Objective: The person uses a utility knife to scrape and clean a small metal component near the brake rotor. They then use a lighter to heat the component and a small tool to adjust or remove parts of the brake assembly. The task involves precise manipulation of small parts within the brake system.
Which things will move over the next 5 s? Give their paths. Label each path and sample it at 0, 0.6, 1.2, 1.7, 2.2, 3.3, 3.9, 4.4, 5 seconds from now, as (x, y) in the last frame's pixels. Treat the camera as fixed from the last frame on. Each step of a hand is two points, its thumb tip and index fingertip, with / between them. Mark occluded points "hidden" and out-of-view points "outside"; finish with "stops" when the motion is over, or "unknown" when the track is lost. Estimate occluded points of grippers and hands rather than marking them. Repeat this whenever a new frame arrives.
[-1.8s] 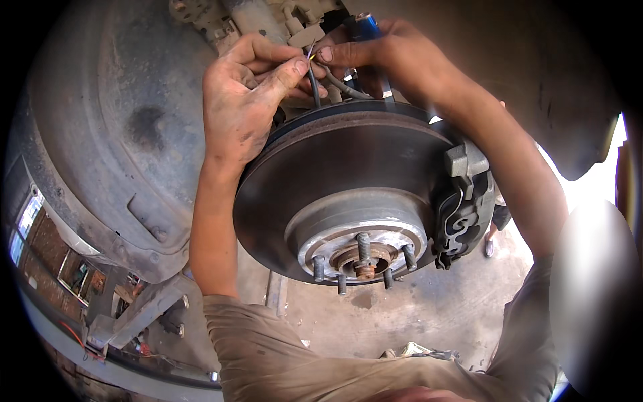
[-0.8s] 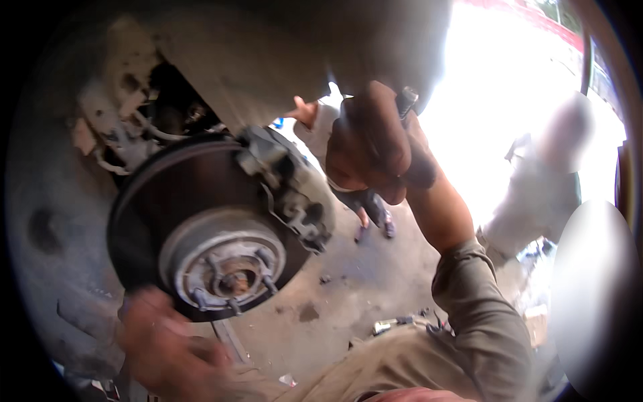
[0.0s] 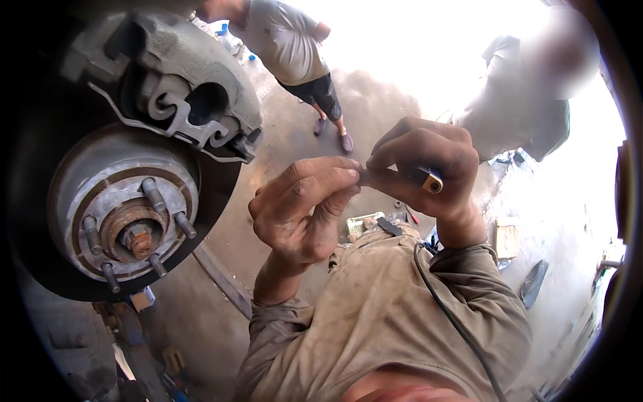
blue lighter: (425, 178) (396, 156) (380, 161) (384, 179) (367, 189) outside hidden hidden hidden
black sensor cable with yellow wire end: hidden hidden hidden hidden (66, 59) (43, 108) (52, 93) (62, 65) (65, 86)
left hand: (352, 178)/(349, 168) (326, 162)/(332, 157) (336, 182)/(334, 177) (361, 202)/(362, 199) (338, 207)/(346, 207) unknown
right hand: (367, 175)/(381, 163) (360, 179)/(354, 165) (357, 184)/(349, 180) (363, 202)/(369, 195) (357, 204)/(350, 204) outside unknown

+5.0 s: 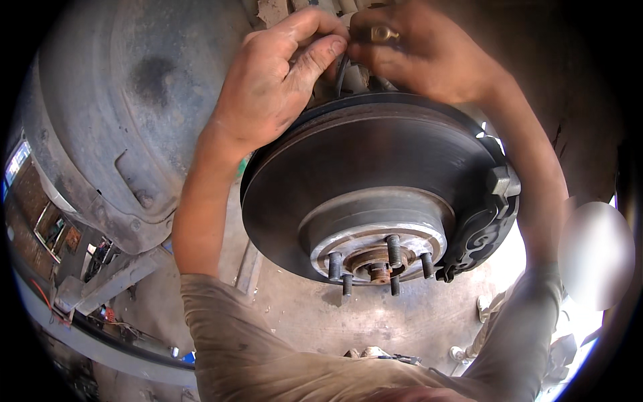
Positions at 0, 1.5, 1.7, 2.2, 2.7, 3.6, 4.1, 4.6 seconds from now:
blue lighter: (380, 35) (403, 18) (397, 18) (413, 15) (409, 21) (408, 23) outside (434, 22)
black sensor cable with yellow wire end: (342, 72) (367, 105) (360, 107) (379, 75) (381, 68) (369, 82) (371, 77) (373, 85)
left hand: (342, 43)/(338, 47) (359, 65)/(346, 77) (350, 59)/(345, 77) (348, 44)/(349, 35) (341, 33)/(347, 28) (348, 35)/(346, 27) stops
right hand: (363, 57)/(377, 58) (374, 38)/(391, 52) (368, 34)/(385, 54) (360, 12)/(360, 28) (369, 23)/(369, 15) (361, 29)/(372, 51) outside/(396, 10) (418, 9)/(379, 13)

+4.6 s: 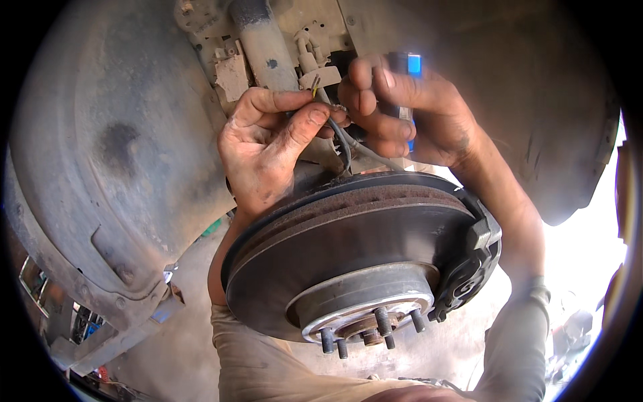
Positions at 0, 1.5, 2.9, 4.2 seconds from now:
blue lighter: (408, 85) (423, 73) (400, 84) (378, 103)
black sensor cable with yellow wire end: (340, 137) (330, 139) (335, 150) (312, 151)
left hand: (317, 108)/(305, 99) (318, 115)/(315, 85) (315, 110)/(323, 92) (309, 89)/(305, 81)
right hand: (390, 72)/(346, 81) (448, 88)/(364, 51) (342, 96)/(332, 87) (361, 79)/(351, 102)

